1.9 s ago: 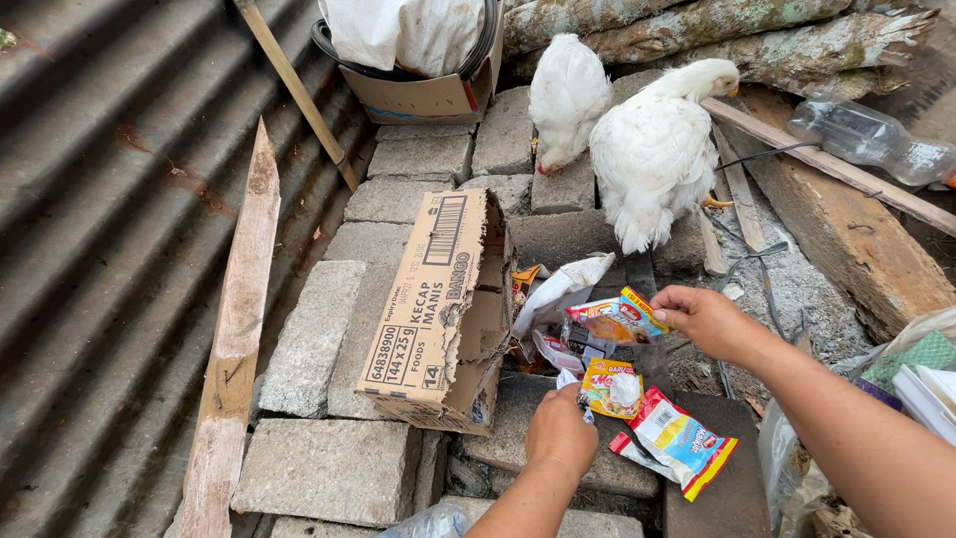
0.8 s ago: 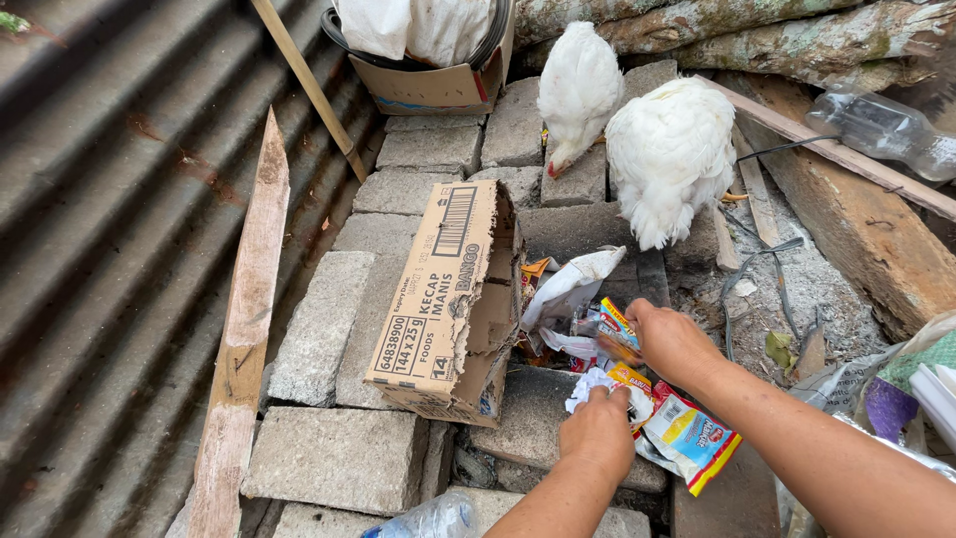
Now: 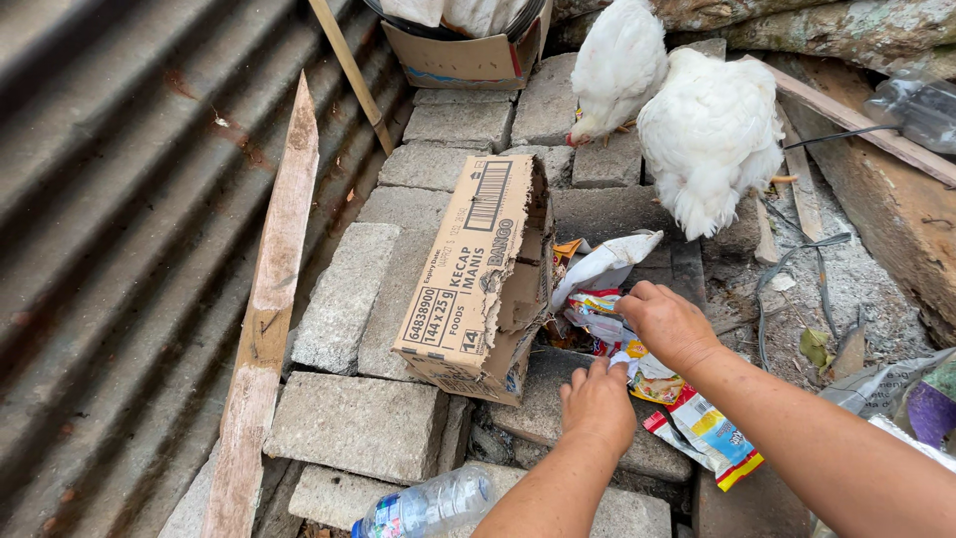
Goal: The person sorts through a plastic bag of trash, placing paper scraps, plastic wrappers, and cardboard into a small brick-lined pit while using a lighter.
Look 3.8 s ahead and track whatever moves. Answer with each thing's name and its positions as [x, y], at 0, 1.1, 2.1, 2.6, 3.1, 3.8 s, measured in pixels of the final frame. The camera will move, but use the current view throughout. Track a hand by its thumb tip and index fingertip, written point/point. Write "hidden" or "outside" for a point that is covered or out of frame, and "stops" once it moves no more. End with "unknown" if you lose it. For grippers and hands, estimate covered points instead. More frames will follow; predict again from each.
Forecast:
small blue, red and yellow wrapper: [597, 312] [582, 318] [582, 321] [587, 324] [595, 326] [602, 335]
crumpled bluish-white paper scrap: [620, 363] [615, 361] hidden hidden hidden [637, 383]
left hand: [613, 401]/[620, 366] [616, 403]/[620, 366] [619, 394]/[622, 359] [615, 383]/[618, 349] [619, 380]/[620, 347] [589, 385]/[586, 360]
right hand: [630, 319]/[622, 311] [624, 329]/[604, 307] [627, 332]/[594, 305] [631, 333]/[596, 303] [637, 337]/[609, 304] [664, 334]/[643, 293]

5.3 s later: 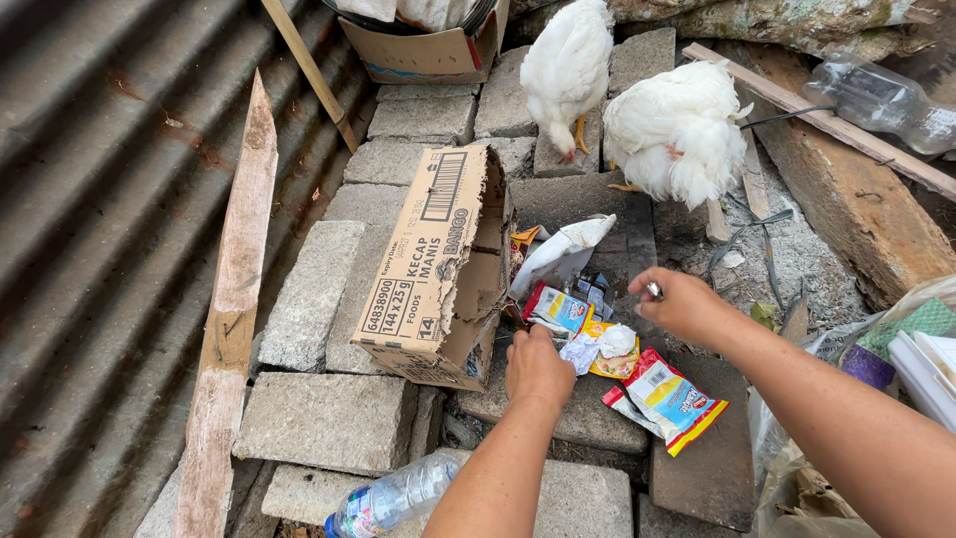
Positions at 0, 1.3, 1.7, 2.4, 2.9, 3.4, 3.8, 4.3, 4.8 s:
crumpled white tissue wad: [617, 341] [617, 341] [617, 341] [617, 341] [617, 341] [617, 341] [617, 335] [618, 361] [620, 395]
amber lighter with metal top: [653, 291] [638, 315] [637, 315] [637, 313] [644, 310] [643, 311] [635, 324] [628, 332] [630, 338]
left hand: [559, 364]/[548, 337] [571, 373]/[566, 344] [574, 373]/[566, 344] [581, 373]/[581, 345] [565, 378]/[558, 337] [562, 383]/[553, 362] [568, 376]/[561, 354] [561, 354]/[563, 344] [596, 385]/[591, 355]
right hand: [638, 309]/[635, 292] [633, 342]/[629, 309] [632, 343]/[629, 309] [633, 340]/[629, 308] [639, 326]/[634, 305] [635, 329]/[633, 305] [629, 347]/[623, 320] [625, 351]/[622, 342] [626, 375]/[627, 360]

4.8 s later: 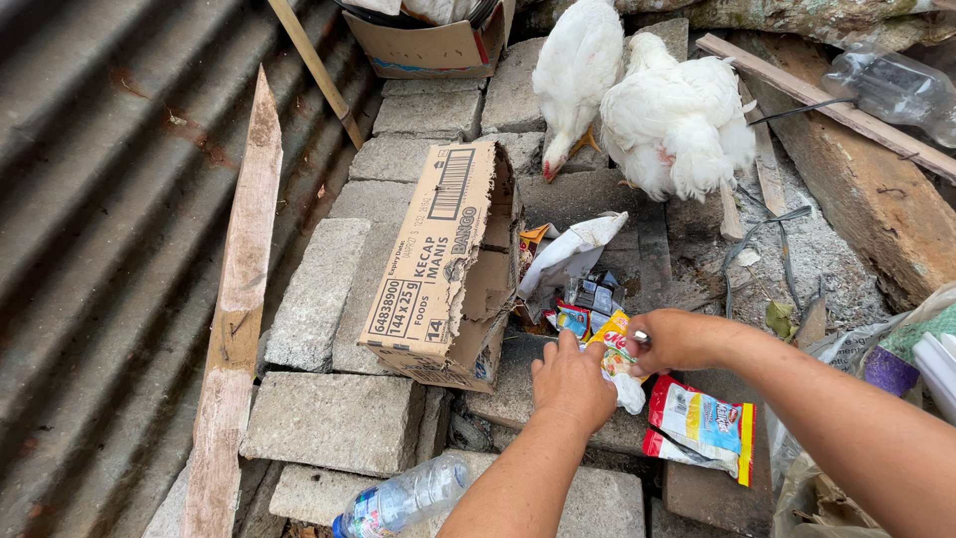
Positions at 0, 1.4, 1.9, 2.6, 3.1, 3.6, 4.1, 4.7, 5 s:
large white and blue wrapper with red and yellow edges: [699, 429] [678, 362] [644, 335] [607, 311] [583, 260] [586, 270] [582, 273] [571, 287] [561, 288]
amber lighter with metal top: [641, 339] [678, 287] [658, 271] [647, 273] [650, 257] [652, 264] [640, 277] [613, 287] hidden
left hand: [605, 388]/[600, 356] [576, 325]/[577, 321] [603, 324]/[595, 319] [596, 313]/[580, 312] [566, 283]/[534, 248] [559, 289]/[554, 271] [560, 294]/[554, 277] [558, 307]/[548, 281] [560, 312]/[551, 287]
right hand: [636, 377]/[637, 362] [657, 321]/[660, 317] [633, 291]/[640, 282] [621, 289]/[621, 279] [635, 263]/[642, 252] [633, 272]/[644, 265] [624, 285]/[635, 274] [609, 297]/[620, 288] [596, 296]/[609, 287]

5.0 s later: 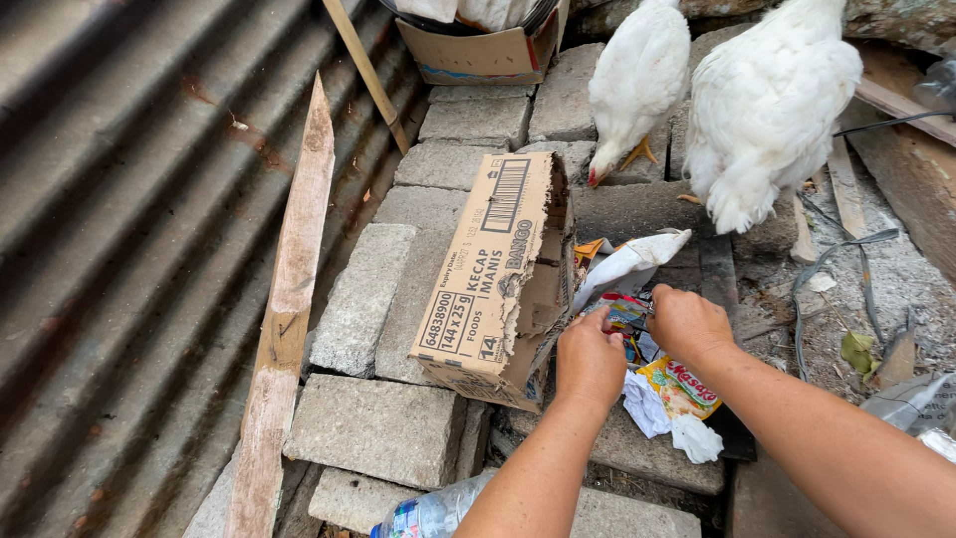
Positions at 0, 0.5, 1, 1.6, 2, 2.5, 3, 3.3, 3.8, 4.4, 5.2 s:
amber lighter with metal top: hidden hidden hidden hidden [665, 303] [671, 309] [665, 321] [647, 323] [617, 337] [629, 338] [637, 337]
left hand: [616, 336]/[606, 308] [619, 337]/[610, 310] [618, 339]/[611, 313] [616, 343]/[607, 316] [598, 349]/[603, 322] [625, 361]/[627, 337] [640, 354]/[634, 344] [668, 354]/[642, 336] [638, 357]/[614, 335] [645, 361]/[624, 331] [649, 363]/[628, 306]
right hand: [650, 319]/[665, 309] [651, 322]/[666, 311] [649, 321]/[662, 311] [649, 330]/[654, 305] [677, 322]/[665, 299] [666, 330]/[665, 306] [661, 323]/[650, 295] [650, 322]/[638, 300] [655, 318]/[641, 302] [649, 325]/[633, 308] [659, 326]/[635, 299]

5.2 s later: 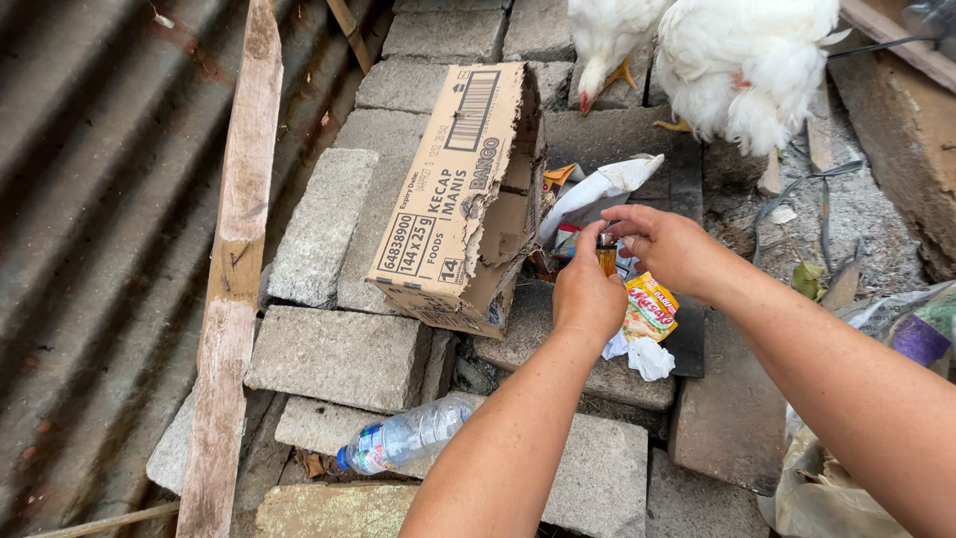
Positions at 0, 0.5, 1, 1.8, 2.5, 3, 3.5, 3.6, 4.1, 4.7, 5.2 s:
amber lighter with metal top: [605, 254] [661, 260] [795, 377] outside [743, 332] [703, 312] [696, 317] [696, 318] [703, 319] [821, 393] [936, 509]
left hand: [616, 279]/[598, 223] [654, 287]/[659, 231] [778, 407]/[785, 332] outside [784, 365]/[762, 321] [726, 339]/[714, 300] [721, 350]/[711, 302] [721, 350]/[711, 302] [727, 352]/[713, 302] [861, 406]/[829, 344] outside/[935, 428]
right hand: [628, 245]/[606, 218] [706, 254]/[664, 220] [883, 432]/[814, 350] outside [796, 377]/[767, 321] [744, 340]/[719, 296] [738, 343]/[712, 301] [737, 344]/[712, 304] [753, 353]/[721, 310] [856, 489]/[810, 390] outside/[893, 466]

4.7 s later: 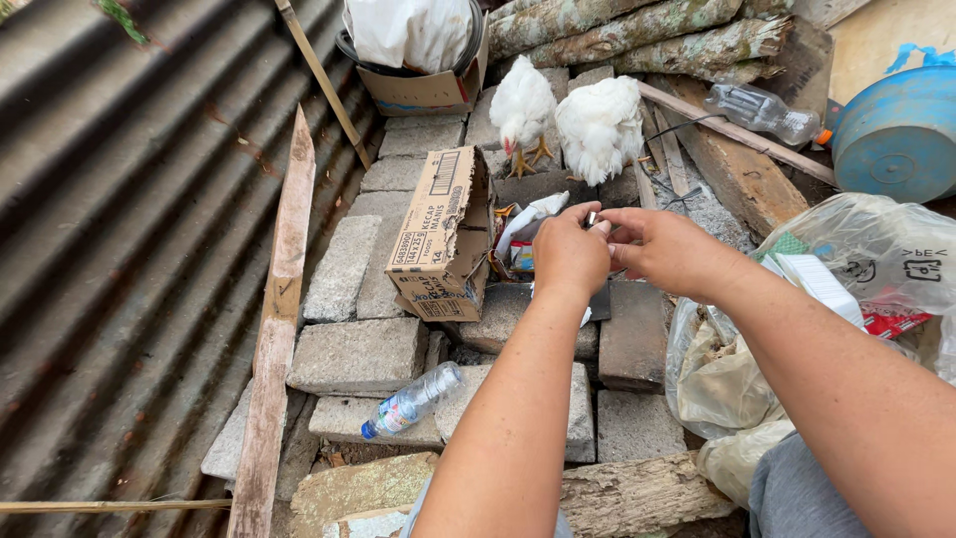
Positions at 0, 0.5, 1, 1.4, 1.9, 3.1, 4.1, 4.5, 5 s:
amber lighter with metal top: [593, 223] [610, 230] [570, 216] [566, 206] [559, 204] [549, 217] [550, 250] [552, 261] [535, 222]
left hand: [605, 222]/[595, 206] [627, 229]/[605, 205] [564, 224]/[547, 194] [550, 208]/[552, 201] [550, 205]/[547, 197] [544, 217]/[540, 216] [552, 259]/[532, 251] [538, 272]/[539, 271] [525, 234]/[524, 215]
right hand: [609, 254]/[592, 226] [606, 262]/[603, 226] [559, 240]/[561, 209] [560, 222]/[559, 204] [550, 217]/[550, 212] [542, 226]/[545, 226] [564, 257]/[549, 244] [562, 260]/[550, 255] [542, 229]/[540, 221]

